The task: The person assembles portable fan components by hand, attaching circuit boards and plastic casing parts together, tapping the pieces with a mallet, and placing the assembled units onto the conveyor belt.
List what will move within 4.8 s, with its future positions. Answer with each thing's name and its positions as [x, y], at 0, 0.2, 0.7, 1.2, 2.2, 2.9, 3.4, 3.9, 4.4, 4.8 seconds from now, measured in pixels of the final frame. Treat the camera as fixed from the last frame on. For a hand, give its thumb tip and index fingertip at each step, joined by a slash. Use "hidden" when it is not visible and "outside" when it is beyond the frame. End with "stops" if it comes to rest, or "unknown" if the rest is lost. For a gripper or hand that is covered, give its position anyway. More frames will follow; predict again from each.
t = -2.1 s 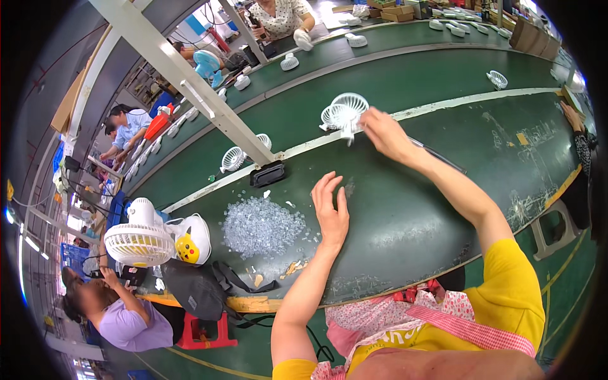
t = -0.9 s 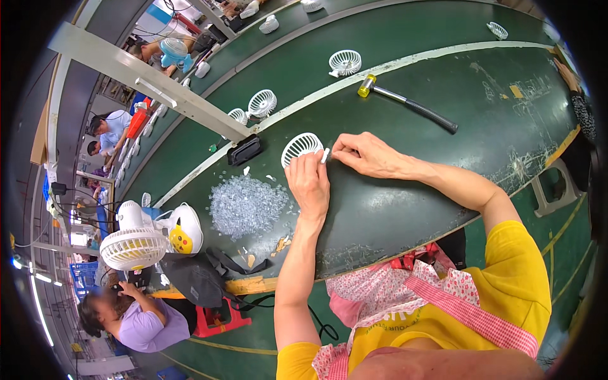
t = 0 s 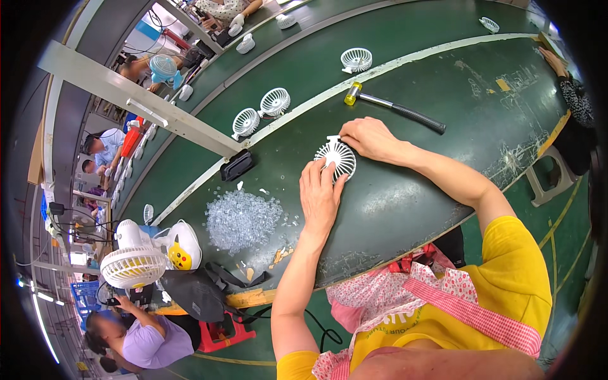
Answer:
yellow-headed mallet: [392, 106] [392, 106] [357, 117] [377, 125] stops
white fan head with circuit board: [335, 161] [334, 162] [337, 160] [333, 163] [329, 186] [292, 120] [248, 131] stops
white fan head with circuit board: [246, 122] [246, 122] [246, 122] [246, 122] [246, 122] [246, 122] [319, 71] [282, 120] [285, 183] [287, 174]
left hand: [342, 178]/[330, 164] [342, 179]/[331, 165] [343, 178]/[334, 164] [268, 192]/[261, 190] [308, 170]/[307, 159] [294, 162]/[291, 152] [304, 162]/[303, 152] [312, 165]/[309, 152] [331, 168]/[333, 159] [330, 167]/[332, 157]
right hand: [343, 139]/[342, 135] [372, 119]/[366, 105] [372, 129]/[360, 114] [350, 133]/[341, 124] [324, 157]/[321, 153] [304, 104]/[300, 99] [332, 77]/[330, 70] [336, 108]/[328, 108] [331, 138]/[314, 130] [330, 141]/[320, 128]

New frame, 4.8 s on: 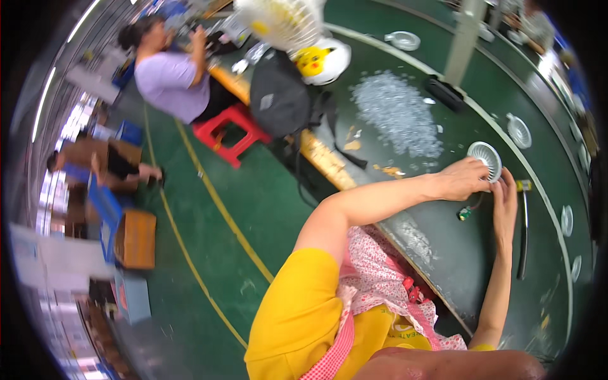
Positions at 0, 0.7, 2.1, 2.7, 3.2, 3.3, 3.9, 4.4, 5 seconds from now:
white fan head with circuit board: [484, 161] [488, 159] [487, 199] [478, 197] [473, 196] [472, 195] [473, 196] [476, 195] [471, 197]
left hand: [477, 189]/[486, 190] [474, 181]/[480, 176] [472, 206]/[483, 189] [467, 174]/[472, 165] [417, 125]/[417, 120] [418, 125]/[418, 121] [420, 118]/[422, 113] [453, 133]/[452, 130] [473, 166]/[476, 162]
right hand: [498, 183]/[501, 168] [480, 192]/[480, 192] [517, 220]/[524, 212] [520, 214]/[524, 205] [488, 189]/[488, 184] stops

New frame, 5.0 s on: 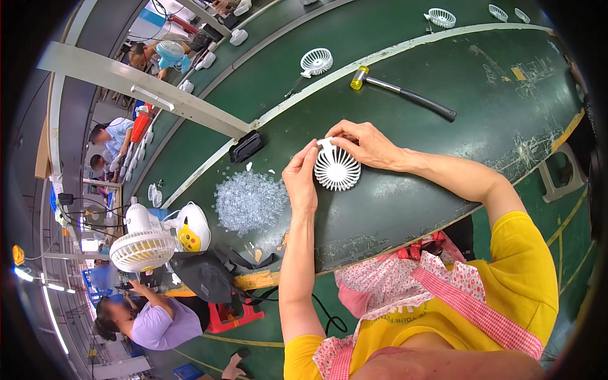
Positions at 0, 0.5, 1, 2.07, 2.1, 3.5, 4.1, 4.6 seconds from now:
white fan head with circuit board: [337, 167] [331, 158] [418, 13] stops
white fan head with circuit board: [316, 62] [316, 62] [343, 45] [303, 143] [302, 143] [318, 144] [336, 157] [348, 161]
left hand: [312, 150]/[312, 141] [310, 146]/[306, 133] [311, 141]/[309, 132] [329, 154]/[333, 138] [327, 153]/[329, 138] [327, 154]/[319, 153] [334, 158]/[322, 155] [329, 159]/[320, 157]
right hand: [334, 142]/[332, 137] [325, 125]/[321, 122] [330, 61]/[326, 51] [338, 128]/[326, 117] [336, 131]/[327, 122] [332, 149]/[329, 151] stops

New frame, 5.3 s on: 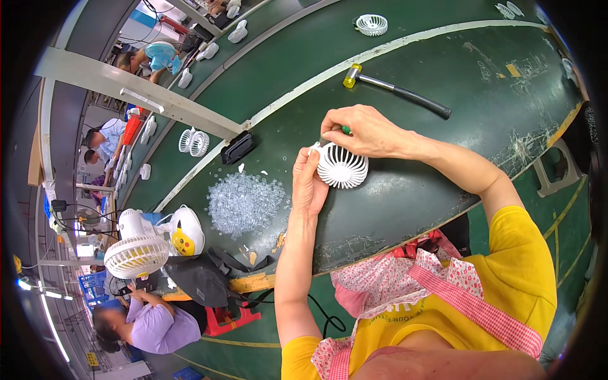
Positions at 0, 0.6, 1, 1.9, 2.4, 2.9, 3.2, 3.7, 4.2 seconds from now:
yellow-headed mallet: [396, 90] [396, 90] [396, 90] [396, 90] [400, 84] [368, 105] [388, 97] [394, 94] [394, 94]
white fan head with circuit board: [342, 164] [346, 172] [339, 168] [337, 147] [339, 145] [337, 146] [336, 146] [328, 158] [326, 166]
left hand: [313, 152]/[316, 151] [315, 150]/[324, 145] [313, 152]/[315, 151] [344, 159]/[330, 143] [347, 162]/[333, 143] [333, 157]/[321, 144] [261, 173]/[256, 169] [271, 155]/[269, 153] [299, 148]/[301, 139]
right hand: [329, 140]/[331, 135] [330, 145]/[330, 140] [329, 149]/[326, 141] [346, 121]/[346, 120] [391, 91]/[386, 80] [370, 110]/[367, 102] [356, 106]/[346, 97] [328, 130]/[326, 125] [323, 141]/[319, 135]

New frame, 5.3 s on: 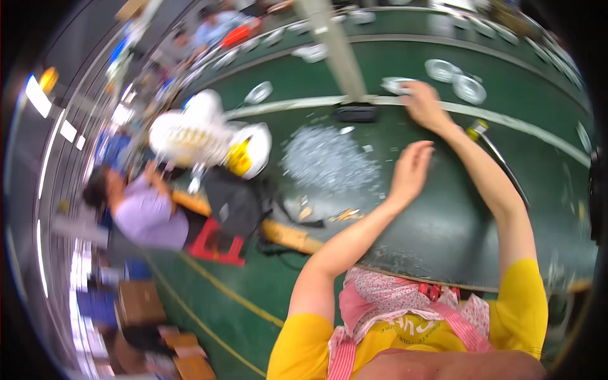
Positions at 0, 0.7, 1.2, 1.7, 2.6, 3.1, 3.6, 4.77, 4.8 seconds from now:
yellow-headed mallet: [500, 160] [500, 160] [500, 160] [500, 160] [500, 160] [500, 160] [508, 149] [494, 170] [494, 170]
white fan head with circuit board: [399, 86] [547, 115] stops
white fan head with circuit board: [442, 70] [435, 75] [420, 159] [416, 159] [482, 174] [475, 175] [463, 172] [452, 182] [455, 183]
left hand: [424, 150]/[424, 142] [433, 166]/[418, 131] [432, 178]/[437, 157] [436, 174]/[439, 166] [429, 170]/[424, 165] [434, 186]/[435, 170] [438, 187]/[439, 171] [352, 140]/[350, 138] [358, 138]/[355, 135]
right hand: [404, 96]/[400, 84] [442, 95]/[442, 92] [454, 171]/[450, 144] [449, 173]/[448, 169] [440, 168]/[435, 168] [465, 160]/[465, 148] [502, 161]/[501, 143] [445, 160]/[442, 153] [444, 161]/[442, 154]

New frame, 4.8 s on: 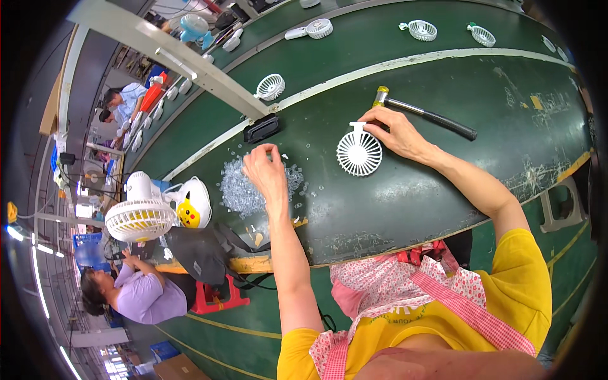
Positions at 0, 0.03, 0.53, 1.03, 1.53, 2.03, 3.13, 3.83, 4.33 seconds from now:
white fan head with circuit board: [359, 153] [360, 153] [361, 161] [367, 160] [366, 156] [372, 156] [418, 43] stops
white fan head with circuit board: [271, 87] [271, 87] [271, 87] [271, 87] [271, 87] [271, 87] [357, 53] [313, 144] [308, 147]
left hand: [275, 150]/[272, 149] [279, 146]/[275, 144] [329, 140]/[330, 131] [339, 145]/[336, 133] [337, 143]/[335, 134] [337, 142]/[336, 134] [345, 127]/[341, 120] [355, 142]/[356, 131] [352, 144]/[350, 134]
right hand: [366, 128]/[362, 122] [365, 129]/[361, 123] [356, 142]/[354, 135] [358, 138]/[358, 132] [353, 141]/[351, 133] [361, 135]/[364, 130] [366, 57]/[365, 53] [363, 129]/[352, 117] [363, 136]/[363, 134]

